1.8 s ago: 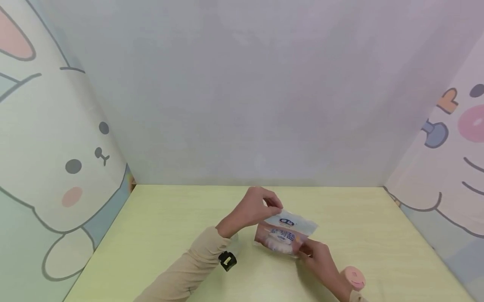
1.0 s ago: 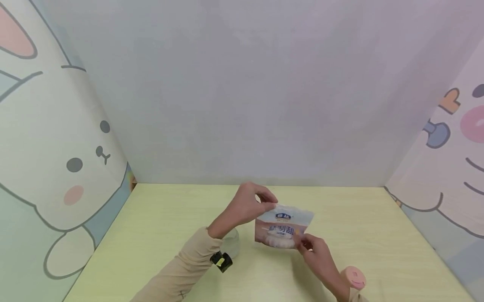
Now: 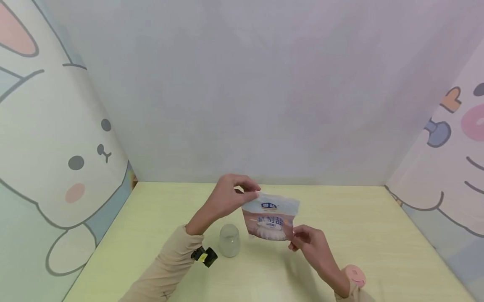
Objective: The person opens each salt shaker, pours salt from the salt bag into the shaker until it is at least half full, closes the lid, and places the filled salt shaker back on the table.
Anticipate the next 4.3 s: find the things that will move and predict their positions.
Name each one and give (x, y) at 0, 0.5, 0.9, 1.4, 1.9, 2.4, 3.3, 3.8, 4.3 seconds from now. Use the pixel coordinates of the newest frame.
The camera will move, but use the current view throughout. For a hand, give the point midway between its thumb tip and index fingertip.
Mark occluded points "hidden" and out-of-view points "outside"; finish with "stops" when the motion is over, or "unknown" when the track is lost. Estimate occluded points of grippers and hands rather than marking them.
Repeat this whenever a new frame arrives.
white and pink salt bag: (270, 218) (265, 218) (261, 220) (260, 221) stops
left hand: (259, 195) (249, 200) (241, 206) (236, 211) (232, 213) (228, 216) (226, 220) stops
right hand: (289, 240) (293, 235) (292, 234) (293, 232) (291, 229) (290, 226) (290, 223) stops

